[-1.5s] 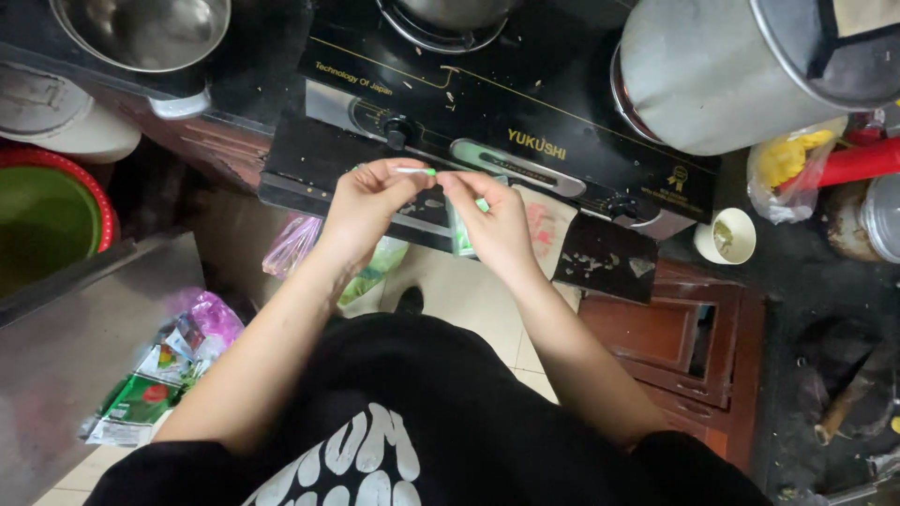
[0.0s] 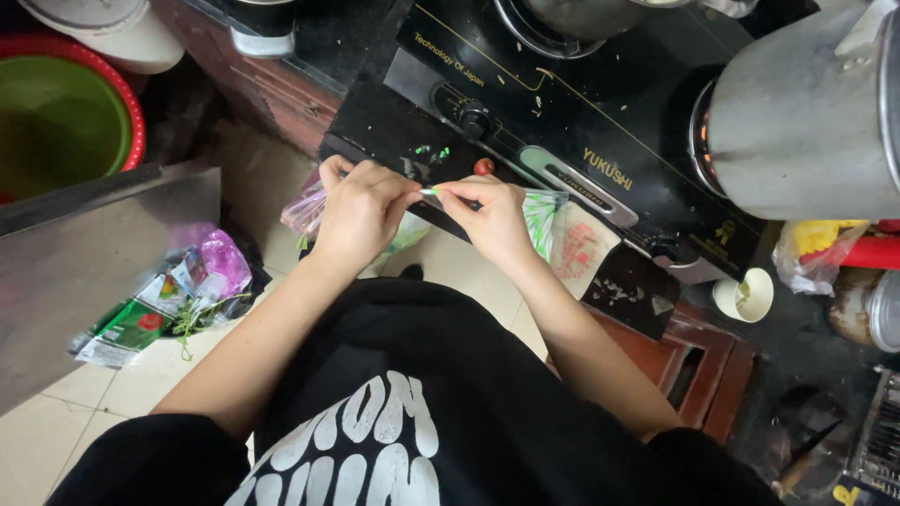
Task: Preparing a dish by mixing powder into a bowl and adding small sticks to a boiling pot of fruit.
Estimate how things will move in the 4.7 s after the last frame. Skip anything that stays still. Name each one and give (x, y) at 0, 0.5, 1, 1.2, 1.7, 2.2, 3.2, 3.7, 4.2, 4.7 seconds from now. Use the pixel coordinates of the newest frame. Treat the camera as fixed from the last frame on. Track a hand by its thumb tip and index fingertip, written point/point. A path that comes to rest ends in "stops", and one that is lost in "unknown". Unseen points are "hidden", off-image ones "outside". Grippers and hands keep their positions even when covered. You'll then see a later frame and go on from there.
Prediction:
small white and green stick sachet: (429, 191) (424, 195) (424, 190) (423, 189) (375, 210) (244, 304) (110, 485) (118, 485) (143, 405) (444, 250)
left hand: (418, 195)/(414, 191) (411, 197)/(409, 198) (410, 187)/(407, 207) (409, 186)/(406, 207) (364, 218)/(360, 220) (245, 319)/(232, 309) (115, 488)/(119, 487) outside (111, 441)/(111, 432) (370, 281)/(368, 261)
right hand: (441, 194)/(440, 185) (438, 197)/(437, 191) (439, 196)/(438, 188) (437, 195)/(435, 187) (391, 213)/(388, 203) (257, 295)/(251, 286) (115, 484)/(108, 481) (133, 474)/(138, 465) (172, 389)/(173, 384) (457, 260)/(451, 250)

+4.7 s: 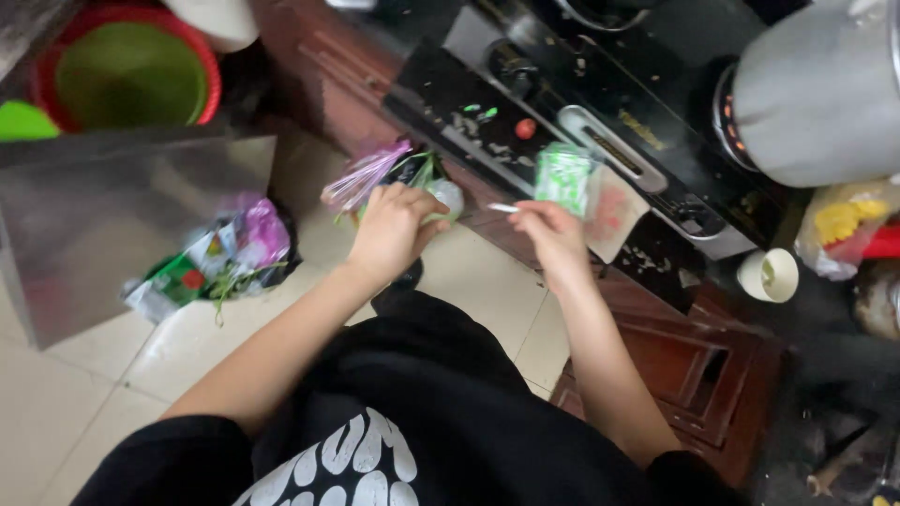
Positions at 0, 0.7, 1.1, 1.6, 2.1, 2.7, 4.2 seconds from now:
clear bag of green and white sticks: (564, 180) (564, 180) (564, 180) (564, 180) (564, 180) (564, 180) (554, 226)
left hand: (444, 227)/(442, 208) (459, 118)/(448, 108) (465, 116)/(459, 106) (446, 121)/(434, 116) (220, 285)/(211, 294) (129, 364)/(127, 358) (540, 219)/(541, 206)
right hand: (518, 216)/(511, 209) (481, 125)/(494, 116) (477, 113)/(488, 114) (482, 117)/(493, 128) (427, 135)/(438, 136) (182, 285)/(194, 272) (583, 234)/(579, 235)

